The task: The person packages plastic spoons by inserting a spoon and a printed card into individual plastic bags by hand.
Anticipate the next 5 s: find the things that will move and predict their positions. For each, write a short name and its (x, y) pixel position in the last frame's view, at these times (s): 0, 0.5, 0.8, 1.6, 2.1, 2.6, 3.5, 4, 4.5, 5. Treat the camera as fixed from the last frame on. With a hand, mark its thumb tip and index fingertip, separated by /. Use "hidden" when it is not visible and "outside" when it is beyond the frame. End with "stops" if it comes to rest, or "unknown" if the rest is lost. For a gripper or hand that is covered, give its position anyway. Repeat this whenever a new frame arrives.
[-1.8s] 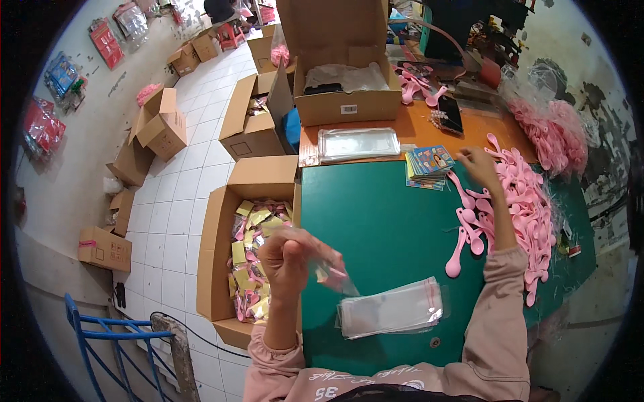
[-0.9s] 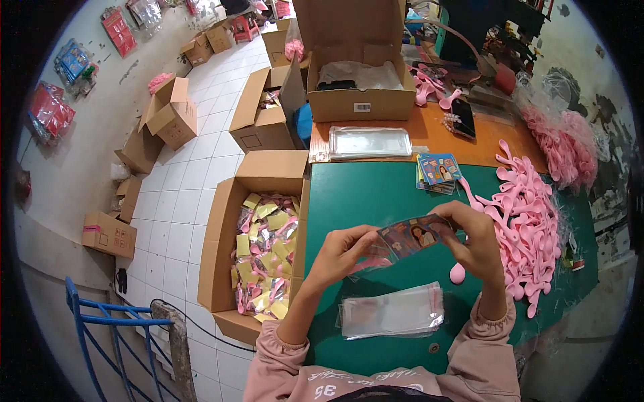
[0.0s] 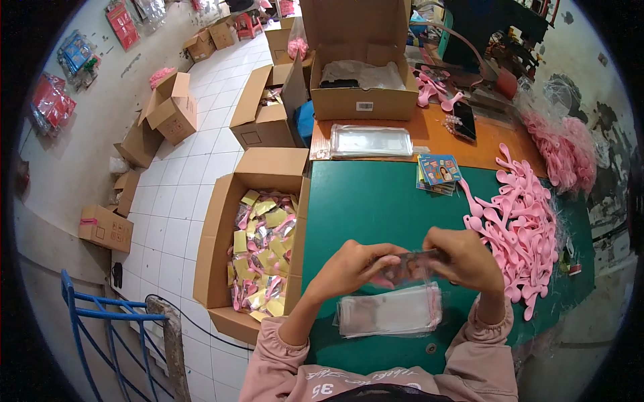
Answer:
clear plastic bag: (404, 268) (396, 274) (389, 240) (389, 217) (389, 216) (385, 222) (384, 221) (378, 228) (383, 222) (378, 215)
pink plastic spoon: (384, 281) (384, 281) (392, 246) hidden hidden (393, 234) (395, 236) (387, 241) (389, 237) (389, 236)
printed card with yellow back: (421, 265) (420, 266) (411, 237) (389, 201) (389, 203) (385, 207) (383, 210) (378, 214) (380, 210) (378, 208)
left hand: (398, 259)/(405, 245) (396, 267)/(391, 216) (370, 247)/(365, 206) (374, 239)/(356, 214) (371, 242)/(363, 219) (368, 236)/(365, 216) (374, 245)/(376, 227) (371, 245)/(374, 223) (363, 236)/(373, 231) (371, 239)/(368, 237)
right hand: (421, 262)/(431, 249) (414, 266)/(410, 255) (425, 240)/(438, 236) (401, 248)/(400, 229) (387, 256)/(391, 246) (416, 266)/(420, 259) (382, 271)/(385, 260) (476, 215)/(475, 210) (395, 249)/(397, 231) (396, 237)/(397, 231)

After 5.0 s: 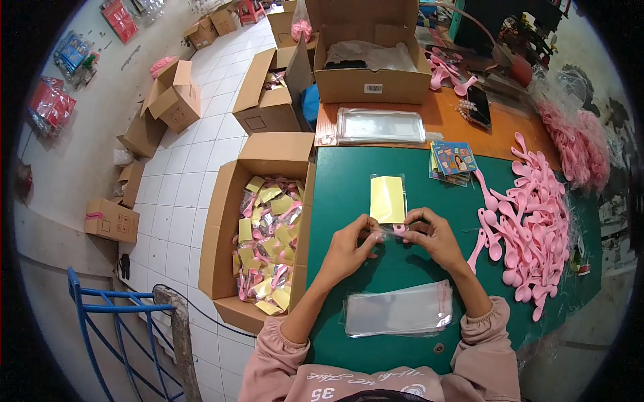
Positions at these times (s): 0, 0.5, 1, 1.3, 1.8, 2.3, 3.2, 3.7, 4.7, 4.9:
clear plastic bag: (387, 206) (386, 203) (385, 204) (384, 205) (257, 210) (253, 233) stops
printed card with yellow back: (387, 199) (386, 198) (385, 201) (384, 201) (257, 206) (253, 232) stops
clear plastic bag: (397, 309) (397, 309) (397, 309) (397, 309) (397, 309) (403, 304) (402, 261) (408, 258) (408, 251) (405, 257)
pink plastic spoon: (485, 190) (485, 190) (485, 190) (485, 190) (486, 186) (493, 192) (442, 245) (434, 235) (420, 243) (382, 262)
left hand: (379, 231)/(376, 229) (377, 229)/(375, 228) (378, 227)/(366, 215) (375, 228)/(371, 206) (254, 226)/(248, 208) (418, 289)/(415, 274) (398, 241)/(401, 230) (406, 246)/(406, 233) (397, 234)/(402, 237) (392, 230)/(400, 236)
right hand: (406, 229)/(407, 223) (403, 225)/(404, 224) (405, 222)/(412, 218) (403, 224)/(404, 204) (481, 182)/(486, 171) (502, 169)/(501, 169) (435, 215)/(446, 208) (454, 202)/(468, 199) (439, 217)/(444, 211) (429, 251)/(417, 233)

